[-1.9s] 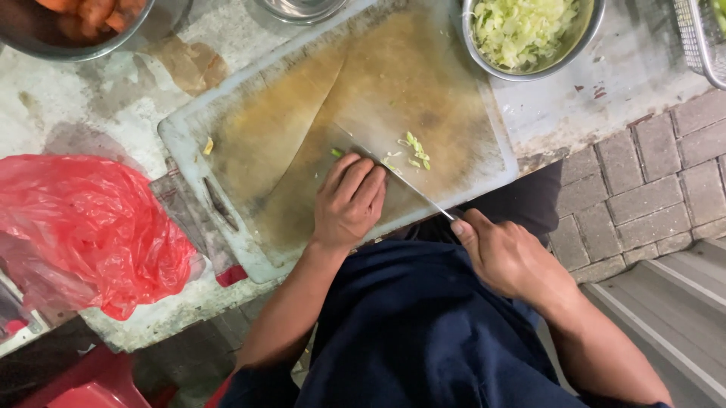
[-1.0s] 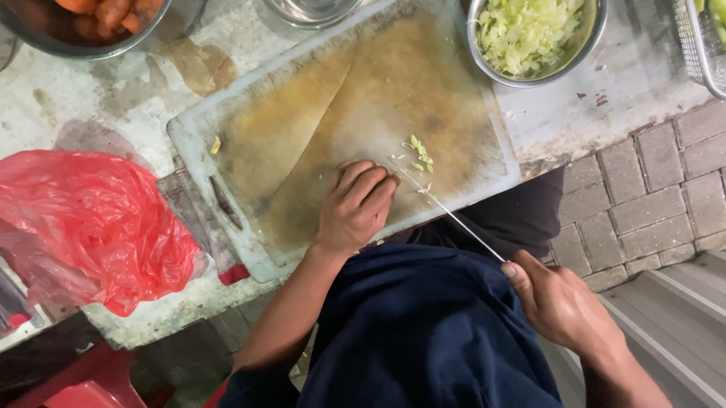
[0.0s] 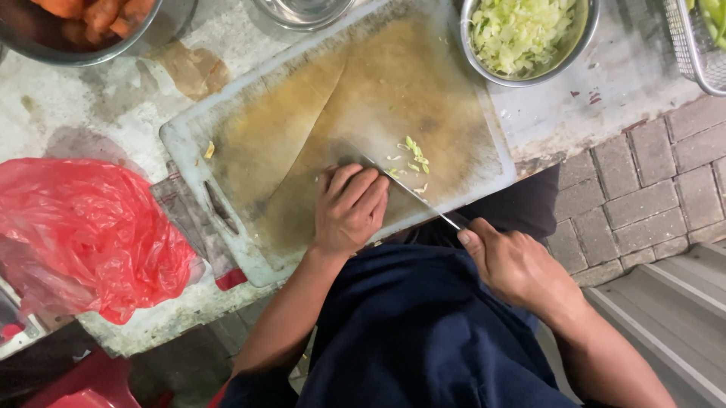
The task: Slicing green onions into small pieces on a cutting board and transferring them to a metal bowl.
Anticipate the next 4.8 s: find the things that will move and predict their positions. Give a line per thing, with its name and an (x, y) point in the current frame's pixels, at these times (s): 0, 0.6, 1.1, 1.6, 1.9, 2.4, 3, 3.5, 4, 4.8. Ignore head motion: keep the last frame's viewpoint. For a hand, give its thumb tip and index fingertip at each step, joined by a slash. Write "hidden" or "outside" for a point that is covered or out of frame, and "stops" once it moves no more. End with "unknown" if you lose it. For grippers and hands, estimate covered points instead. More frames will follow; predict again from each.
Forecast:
chef's knife with black handle: (434, 210) (470, 200) (456, 222) (443, 214) (420, 194) (443, 216) (447, 217) (405, 180) (410, 189) (459, 227)
left hand: (382, 179)/(385, 185) (382, 181)/(384, 187) (378, 174)/(384, 185) (386, 180)/(386, 186) (381, 184)/(384, 191) (381, 184)/(383, 189) (376, 176)/(380, 191) (383, 189)/(385, 193) (379, 197)/(388, 186) (374, 179)/(384, 189)
right hand: (467, 235)/(478, 252) (505, 233)/(523, 249) (494, 256)/(517, 269) (483, 240)/(491, 261) (457, 217)/(467, 234) (482, 245)/(493, 258) (483, 245)/(498, 267) (440, 202)/(456, 221) (449, 208)/(466, 235) (499, 266)/(503, 270)

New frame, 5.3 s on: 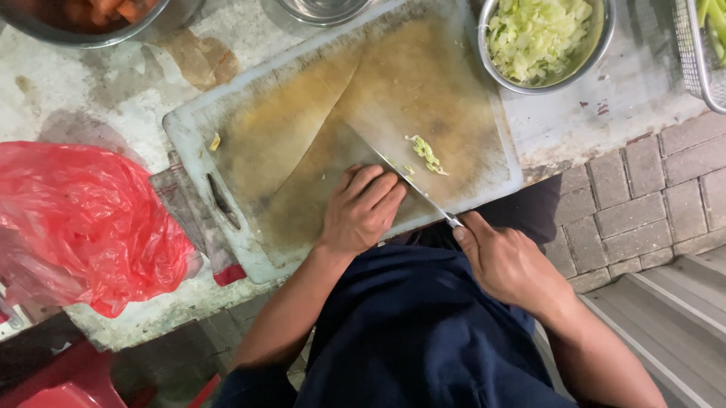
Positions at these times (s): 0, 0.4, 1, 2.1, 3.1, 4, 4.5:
chef's knife with black handle: (427, 197) (402, 174) (467, 233) (394, 164) (463, 227) (419, 163) (423, 178)
right hand: (460, 232)/(462, 231) (441, 204)/(440, 210) (505, 274)/(517, 286) (436, 194)/(436, 206) (499, 266)/(496, 268) (456, 199)/(458, 205) (465, 219)/(476, 207)

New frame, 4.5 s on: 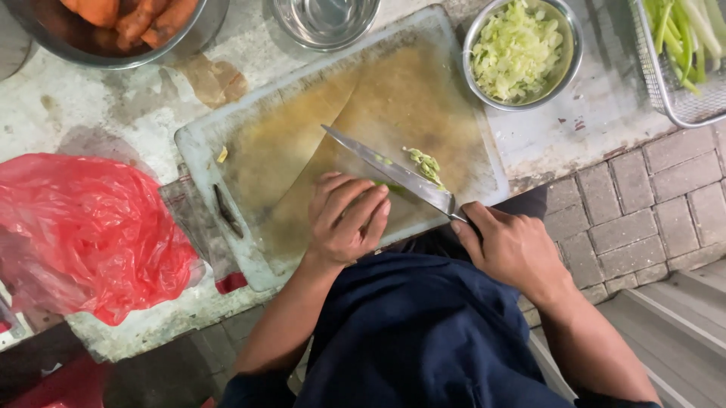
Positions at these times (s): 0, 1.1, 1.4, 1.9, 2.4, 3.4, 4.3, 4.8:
chef's knife with black handle: (417, 187) (608, 142) (666, 178) (503, 248) (457, 212) (539, 145) (546, 147) (540, 143)
small pile of green onion slices: (425, 165) (425, 165) (425, 165) (425, 165) (432, 168) (538, 52) hidden hidden
left hand: (391, 201)/(388, 189) (577, 129)/(599, 78) (529, 81)/(538, 12) (404, 165)/(405, 129) (442, 191)/(437, 151) (556, 45)/(569, 26) (558, 69)/(579, 39) (570, 122)/(596, 57)
right hand: (457, 225)/(467, 214) (617, 199)/(640, 180) (670, 247)/(691, 228) (537, 287)/(521, 266) (486, 249)/(473, 230) (562, 198)/(551, 171) (572, 195)/(559, 171) (565, 186)/(554, 159)

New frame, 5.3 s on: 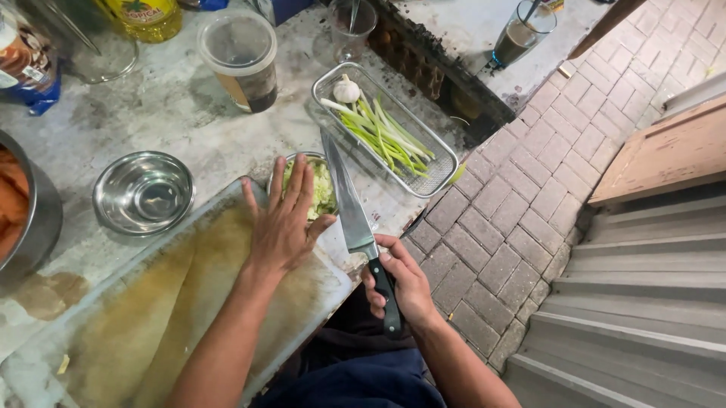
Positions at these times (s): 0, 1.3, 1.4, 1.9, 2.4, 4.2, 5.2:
chef's knife with black handle: (357, 227) (310, 262) (295, 268) (288, 257) stops
left hand: (332, 220)/(311, 162) (220, 317)/(212, 309) (230, 330)/(219, 312) (225, 326)/(224, 324) (223, 325)/(223, 323) stops
right hand: (380, 254)/(370, 239) (341, 307)/(330, 282) (326, 303)/(310, 284) (287, 392)/(287, 389) (282, 357)/(269, 329) (337, 390)/(343, 371) (389, 251)/(389, 231)

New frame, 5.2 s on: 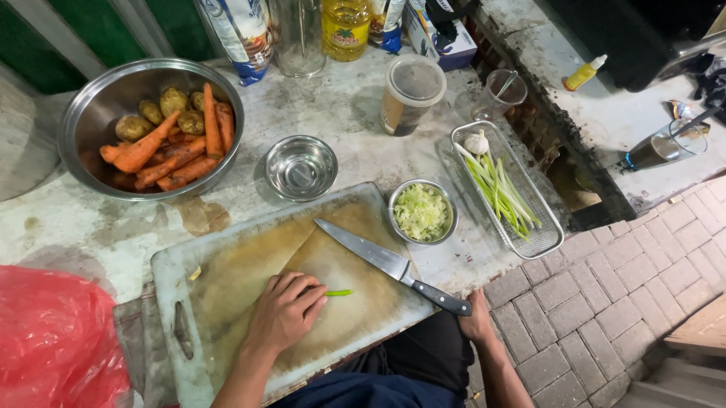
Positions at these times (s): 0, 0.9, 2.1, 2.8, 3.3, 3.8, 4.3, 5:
chef's knife with black handle: (391, 265) (391, 265) (403, 311) (416, 339) (417, 342) (387, 309) (382, 302) (403, 333)
green onion stalk: (337, 294) (337, 294) (365, 291) hidden hidden hidden (368, 294) (370, 289)
left hand: (323, 297)/(324, 293) (330, 301)/(332, 302) (351, 294)/(358, 293) (353, 288)/(360, 296) (348, 288)/(361, 294) (360, 296)/(365, 297) (367, 301)/(363, 300) (359, 290)/(358, 301)
right hand: (459, 298)/(463, 279) (472, 326)/(470, 331) (431, 355)/(417, 318) (456, 392)/(436, 353) (459, 394)/(439, 357) (423, 353)/(404, 318) (419, 347)/(395, 306) (441, 390)/(422, 345)

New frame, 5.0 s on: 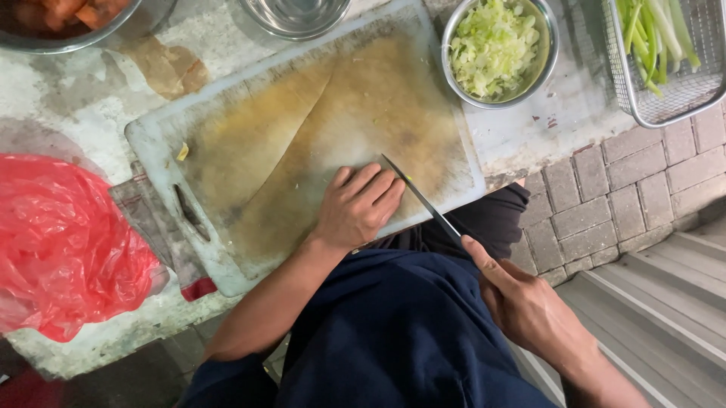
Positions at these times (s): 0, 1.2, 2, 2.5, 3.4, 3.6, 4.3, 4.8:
chef's knife with black handle: (445, 224) (416, 198) (395, 170) (396, 168) (388, 159) (376, 145) (406, 187) (384, 159)
green onion stalk: (406, 180) (398, 189) hidden hidden hidden hidden (391, 182) hidden
left hand: (391, 179)/(390, 193) (401, 191)/(395, 192) (400, 192)/(397, 188) (398, 189)/(392, 192) (393, 193)/(393, 188) (396, 197)/(394, 192) (392, 183)/(388, 187) (391, 186)/(384, 187)
right hand: (483, 287)/(467, 239) (452, 248)/(434, 200) (429, 221)/(411, 175) (431, 218)/(414, 169) (420, 209)/(403, 163) (415, 195)/(394, 147) (442, 239)/(423, 188) (419, 210)/(397, 164)

